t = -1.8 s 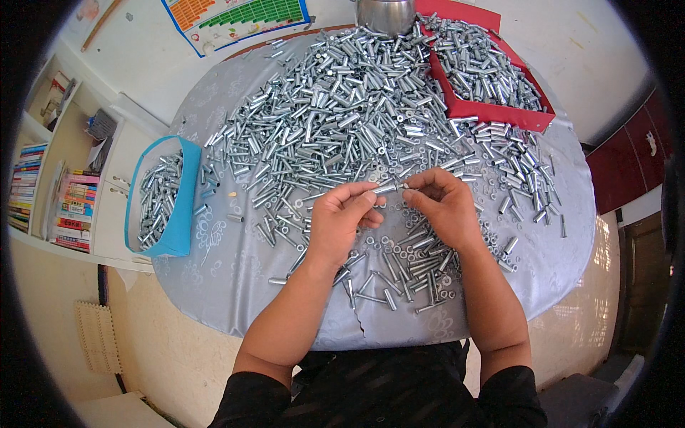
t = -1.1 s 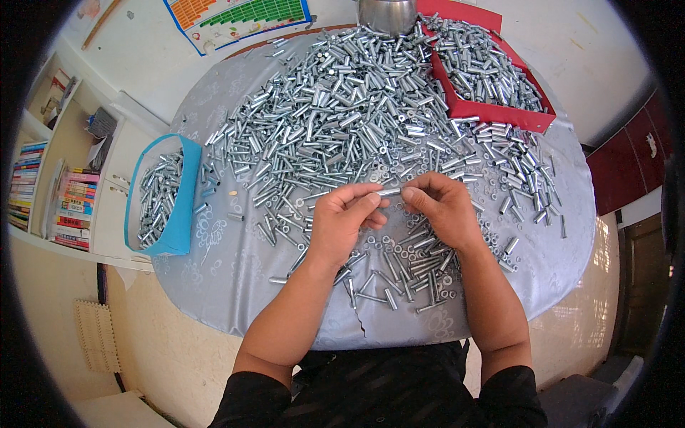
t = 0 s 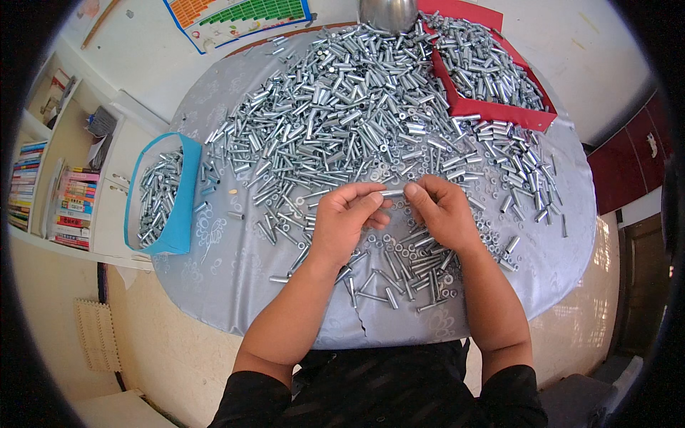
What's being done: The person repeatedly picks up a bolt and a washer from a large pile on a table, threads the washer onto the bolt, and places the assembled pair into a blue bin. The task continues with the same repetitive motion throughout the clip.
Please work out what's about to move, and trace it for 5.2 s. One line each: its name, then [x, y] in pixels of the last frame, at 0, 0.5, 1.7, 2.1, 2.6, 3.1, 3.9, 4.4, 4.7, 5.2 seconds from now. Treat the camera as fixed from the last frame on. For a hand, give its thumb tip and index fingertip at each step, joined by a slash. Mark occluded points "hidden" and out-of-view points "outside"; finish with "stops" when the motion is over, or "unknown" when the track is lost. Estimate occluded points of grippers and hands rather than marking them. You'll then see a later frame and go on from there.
silver sleeve anchor bolt: [392, 193] [389, 196] [392, 195] [390, 195] [391, 195] [390, 196] [393, 197] [399, 210] [438, 70] hidden
right hand: [406, 194]/[411, 205] [402, 205]/[408, 203] [404, 195]/[406, 197] [403, 201]/[409, 202] [403, 201]/[408, 206] [401, 203]/[407, 208] [404, 197]/[409, 210] [404, 215]/[405, 213] [469, 148]/[456, 124] [448, 169]/[449, 165]

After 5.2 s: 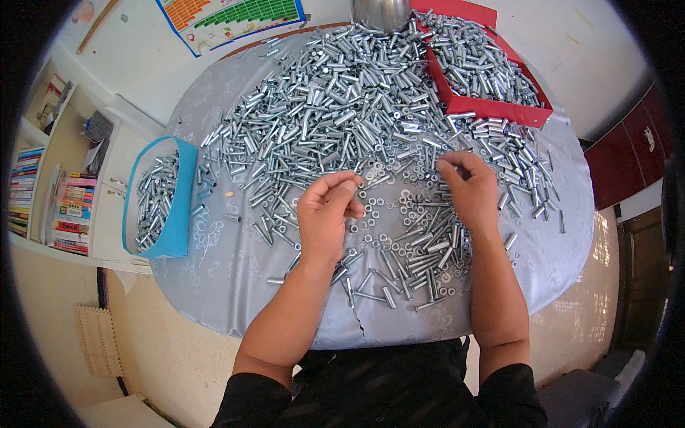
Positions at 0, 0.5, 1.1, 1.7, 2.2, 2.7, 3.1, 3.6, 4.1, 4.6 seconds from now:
silver threaded bolt: hidden hidden [433, 177] [399, 193] [376, 181] [376, 181] [381, 183] [386, 188] [385, 190] [377, 190]
silver metal sleeve: hidden hidden hidden hidden hidden [441, 183] [426, 172] [416, 177] [408, 184] [390, 193]
left hand: [349, 184]/[353, 175] [350, 184]/[354, 177] [352, 184]/[355, 177] [379, 199]/[384, 188] [358, 189]/[361, 182] [358, 191]/[361, 184] [364, 194]/[366, 186] [368, 197]/[370, 190] [371, 196]/[373, 189] [373, 195]/[377, 181]
right hand: [443, 167]/[444, 163] [436, 207]/[431, 194] [435, 185]/[432, 172] [412, 199]/[408, 190] [456, 174]/[456, 167] [443, 192]/[443, 182] [439, 169]/[434, 160] [429, 175]/[425, 165] [420, 181]/[418, 174] [408, 198]/[405, 190]

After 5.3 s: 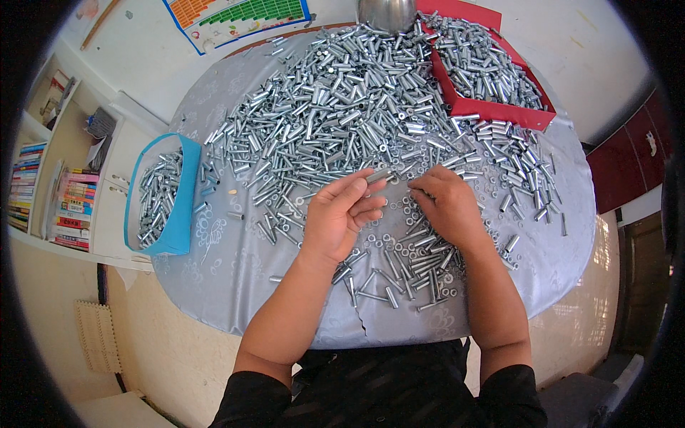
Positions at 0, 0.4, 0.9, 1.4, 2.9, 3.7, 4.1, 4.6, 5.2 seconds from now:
silver threaded bolt: [370, 179] [363, 176] [373, 182] [380, 186] [350, 175] [368, 195] [376, 199] [365, 191] [368, 195]
silver metal sleeve: [377, 175] [367, 171] [379, 181] [386, 184] [356, 173] [375, 194] [382, 198] [369, 190] [373, 194]
left hand: [359, 183]/[368, 173] [349, 180]/[360, 174] [363, 188]/[369, 176] [372, 191]/[376, 179] [340, 181]/[346, 166] [358, 200]/[365, 186] [365, 204]/[372, 192] [354, 199]/[359, 185] [360, 202]/[366, 189]
right hand: [419, 194]/[418, 186] [424, 194]/[422, 184] [417, 197]/[416, 188] [408, 191]/[411, 185] [395, 204]/[395, 199] [395, 200]/[397, 189] [404, 198]/[401, 191] [433, 201]/[430, 190] [423, 215]/[423, 204]

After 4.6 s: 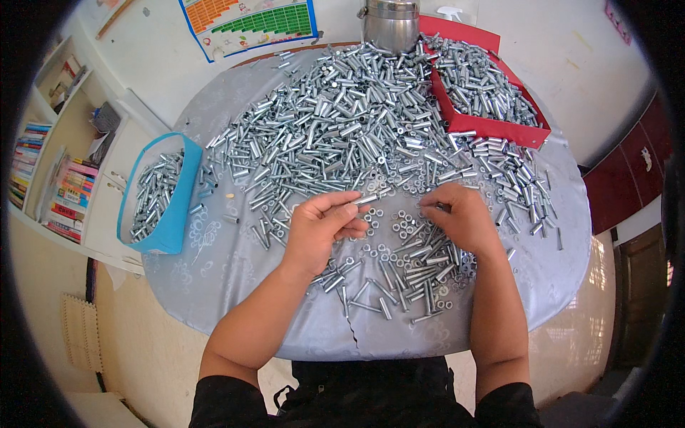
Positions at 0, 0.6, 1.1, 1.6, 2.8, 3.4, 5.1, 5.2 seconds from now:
silver threaded bolt: [363, 200] [365, 204] [369, 209] [373, 212] [375, 211] [377, 212] hidden hidden
silver metal sleeve: [367, 199] [370, 203] [374, 208] [378, 212] [380, 211] [381, 212] hidden hidden
small hex nut: hidden [412, 222] [402, 206] [396, 211] [397, 210] [396, 211] hidden hidden
left hand: [351, 207]/[357, 194] [357, 210]/[363, 199] [361, 214]/[368, 201] [364, 219]/[372, 206] [363, 216]/[371, 204] [363, 216]/[372, 205] [341, 203]/[340, 185] [342, 203]/[341, 185]
right hand: [429, 213]/[427, 202] [420, 226]/[420, 216] [406, 216]/[408, 201] [401, 213]/[400, 209] [400, 211]/[402, 216] [397, 217]/[398, 210] [468, 158]/[452, 144] [464, 161]/[448, 150]

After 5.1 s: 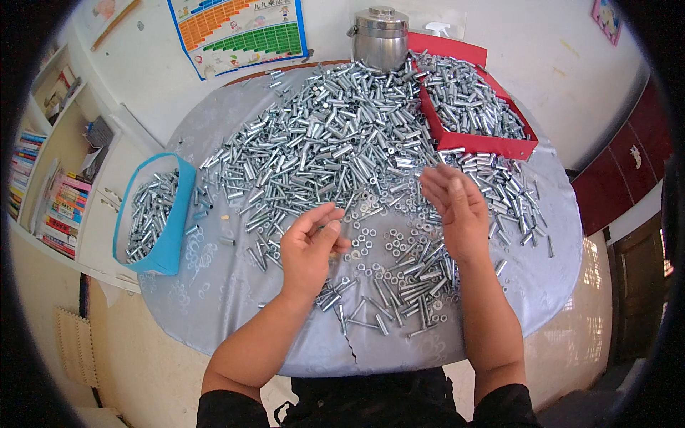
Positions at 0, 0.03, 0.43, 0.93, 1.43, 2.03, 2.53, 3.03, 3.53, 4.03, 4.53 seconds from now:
silver threaded bolt: hidden hidden hidden hidden hidden [392, 249] [392, 224] [373, 232] [368, 228] [369, 229] [367, 234]
silver metal sleeve: hidden hidden hidden hidden hidden hidden hidden hidden [430, 199] [396, 222] [381, 231]
left hand: [335, 225]/[334, 207] [336, 225]/[334, 207] [335, 224]/[335, 208] [336, 225]/[336, 208] [340, 226]/[341, 211] [342, 228]/[343, 212] [344, 229]/[346, 213] [357, 238]/[361, 230] [351, 235]/[355, 229] [352, 235]/[355, 228] [360, 241]/[366, 228]
right hand: [457, 177]/[442, 164] [454, 180]/[438, 170] [457, 181]/[444, 185] [422, 240]/[420, 232] [409, 255]/[409, 246] [408, 254]/[403, 248] [397, 234]/[395, 218] [423, 211]/[423, 204] [439, 209]/[438, 199] [410, 229]/[408, 218] [395, 240]/[394, 228]

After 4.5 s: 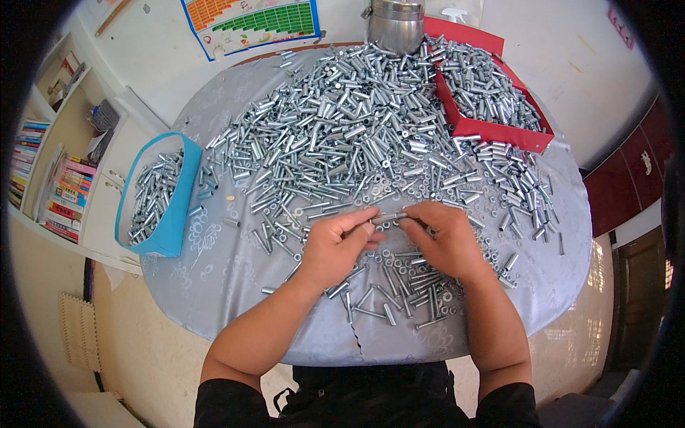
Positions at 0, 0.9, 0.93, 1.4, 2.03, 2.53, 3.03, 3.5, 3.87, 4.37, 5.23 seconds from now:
silver threaded bolt: [378, 219] [367, 205] [367, 205] [368, 207] [379, 217] [379, 216] [372, 209] [371, 209] [372, 210] [374, 211] [376, 216]
silver metal sleeve: [393, 216] [372, 204] [372, 204] [374, 205] [385, 217] [385, 216] [377, 208] [377, 208] [378, 209] [379, 210] [383, 215]
small metal washer: hidden hidden hidden [414, 237] [400, 217] [398, 215] hidden hidden hidden hidden hidden
small spring washer: hidden hidden hidden hidden hidden hidden hidden [409, 192] [397, 205] [395, 207] [398, 213]
left hand: [370, 226]/[377, 212] [356, 212]/[361, 201] [356, 213]/[361, 201] [358, 213]/[364, 203] [367, 221]/[374, 211] [368, 223]/[374, 212] [360, 214]/[365, 204] [361, 215]/[365, 205] [362, 215]/[366, 205] [362, 216]/[368, 206] [367, 220]/[371, 210]
right hand: [407, 226]/[407, 214] [431, 225]/[427, 219] [430, 230]/[426, 223] [423, 239]/[419, 231] [407, 222]/[407, 212] [407, 220]/[404, 202] [420, 203]/[419, 198] [414, 196]/[417, 191] [403, 207]/[404, 207] [400, 216]/[398, 204] [410, 217]/[407, 205]

